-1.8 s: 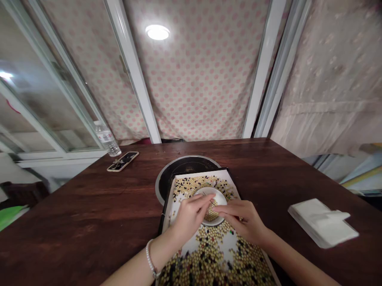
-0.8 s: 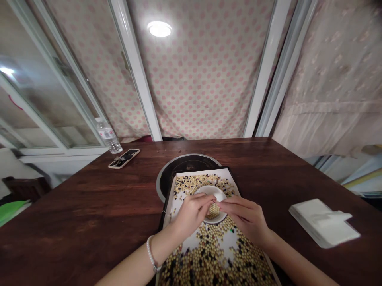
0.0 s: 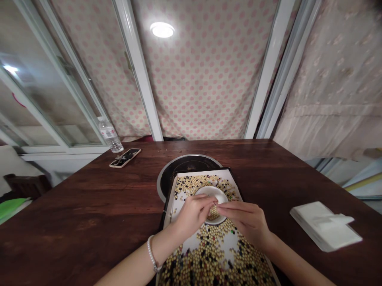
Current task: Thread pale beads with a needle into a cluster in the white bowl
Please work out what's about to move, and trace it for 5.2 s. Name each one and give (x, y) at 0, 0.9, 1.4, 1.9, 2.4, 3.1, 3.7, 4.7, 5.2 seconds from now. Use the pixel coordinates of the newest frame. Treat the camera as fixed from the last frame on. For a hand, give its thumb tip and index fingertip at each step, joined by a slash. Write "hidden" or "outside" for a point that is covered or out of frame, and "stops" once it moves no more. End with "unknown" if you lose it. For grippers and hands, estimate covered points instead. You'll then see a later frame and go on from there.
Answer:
left hand: (212, 203)/(221, 204) (215, 204)/(222, 200) (215, 207)/(224, 211) (220, 208)/(222, 214) (214, 202)/(219, 206) (213, 198)/(209, 201) (211, 198)/(212, 201) (214, 202)/(214, 202) (212, 202)/(214, 201)
right hand: (227, 216)/(219, 211) (225, 207)/(218, 205) (226, 207)/(218, 203) (223, 208)/(215, 203) (224, 204)/(214, 201) (223, 203)/(215, 202) (233, 203)/(227, 198) (230, 208)/(225, 201) (228, 212)/(220, 204)

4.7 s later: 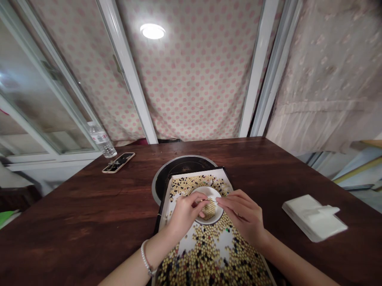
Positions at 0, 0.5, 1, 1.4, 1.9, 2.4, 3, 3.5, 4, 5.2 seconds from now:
left hand: (208, 202)/(209, 203) (206, 203)/(209, 201) (207, 207)/(214, 202) (209, 208)/(213, 206) (210, 208)/(213, 206) (210, 208)/(214, 207) (210, 209)/(213, 206) (212, 210)/(214, 209) (211, 211)/(211, 209) (206, 203)/(205, 202)
right hand: (224, 207)/(217, 202) (221, 211)/(212, 205) (220, 212)/(209, 207) (218, 210)/(209, 206) (219, 212)/(210, 208) (217, 212)/(209, 209) (216, 214)/(207, 212) (217, 211)/(208, 206) (216, 209)/(209, 204) (218, 203)/(213, 206)

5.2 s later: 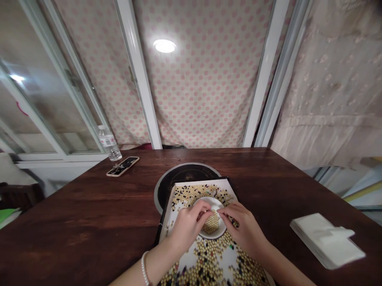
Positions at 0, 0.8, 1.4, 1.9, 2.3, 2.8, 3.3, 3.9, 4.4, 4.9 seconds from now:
thin metal needle: (215, 211) (215, 212) (225, 217) (225, 219) (226, 212) (222, 210) (222, 212) (222, 212) (223, 212) (218, 216)
left hand: (210, 214)/(210, 213) (210, 217)/(211, 214) (225, 255)/(222, 250) (224, 253)/(222, 252) (214, 220)/(218, 221) (211, 213)/(214, 212) (212, 215)/(213, 213) (211, 215)/(212, 213) (211, 214)/(211, 213) (214, 219)/(215, 218)
right hand: (224, 216)/(218, 218) (223, 214)/(218, 219) (233, 206)/(228, 213) (232, 207)/(228, 214) (233, 207)/(225, 206) (232, 210)/(225, 207) (231, 213)/(225, 210) (233, 213)/(227, 210) (234, 215)/(228, 211) (227, 220)/(220, 217)

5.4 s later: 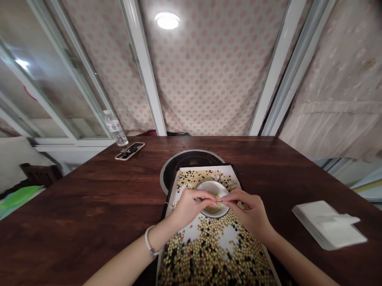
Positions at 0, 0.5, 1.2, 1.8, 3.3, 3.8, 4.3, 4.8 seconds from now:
left hand: (216, 203)/(218, 204) (213, 201)/(217, 205) (216, 204)/(219, 209) (212, 199)/(215, 203) (215, 204)/(215, 204) (214, 199)/(213, 200) (213, 198)/(214, 197) (213, 198)/(215, 200)
right hand: (226, 203)/(222, 203) (224, 204)/(228, 208) (226, 206)/(230, 212) (225, 206)/(231, 212) (223, 201)/(220, 200) (223, 200)/(221, 199) (224, 199)/(221, 198) (226, 196)/(225, 207)

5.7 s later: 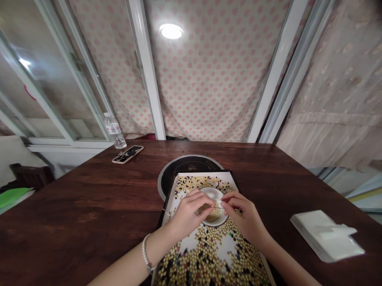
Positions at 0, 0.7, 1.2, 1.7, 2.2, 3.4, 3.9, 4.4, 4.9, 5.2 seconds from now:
thin metal needle: (218, 204) (220, 205) (223, 203) (232, 193) (229, 194) (233, 193) (229, 193) (226, 198) (233, 193) (245, 187)
left hand: (213, 207)/(216, 209) (214, 207)/(216, 208) (215, 208)/(218, 209) (214, 211)/(218, 214) (220, 215)/(225, 211) (201, 197)/(208, 199) (184, 270)/(195, 261) outside outside/(219, 277) outside
right hand: (224, 204)/(226, 216) (225, 205)/(227, 209) (230, 198)/(233, 212) (242, 187)/(237, 199) (240, 189)/(235, 199) (244, 188)/(238, 198) (245, 189)/(244, 203) (242, 192)/(244, 208) (247, 188)/(246, 204) (257, 180)/(253, 191)

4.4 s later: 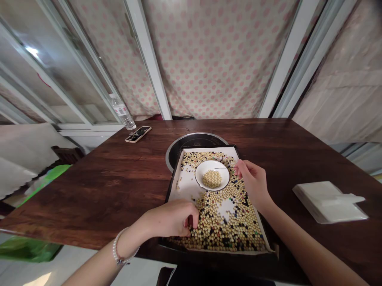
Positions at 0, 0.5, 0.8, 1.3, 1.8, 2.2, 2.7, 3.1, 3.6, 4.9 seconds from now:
small white bowl of pale beads: (212, 176) (212, 176) (212, 176) (212, 176) (212, 176) (212, 176) (211, 174) (213, 171) (225, 166) (201, 171)
thin metal needle: (223, 168) (230, 163) (243, 158) (245, 159) (243, 160) (224, 168) (221, 168) (224, 163) (236, 163) (226, 167)
left hand: (187, 231)/(197, 234) (209, 231)/(213, 225) (249, 244)/(265, 236) (211, 229)/(232, 214) (209, 222)/(231, 211) (199, 204)/(206, 198) (197, 166)/(202, 167) (198, 163)/(203, 165) (212, 161)/(215, 162) (207, 195)/(201, 157)
right hand: (239, 161)/(240, 176) (244, 158)/(243, 172) (256, 150)/(251, 162) (256, 150)/(253, 161) (255, 151)/(251, 159) (234, 161)/(232, 168) (233, 160)/(233, 172) (237, 157)/(237, 169) (243, 158)/(245, 171) (240, 160)/(233, 167)

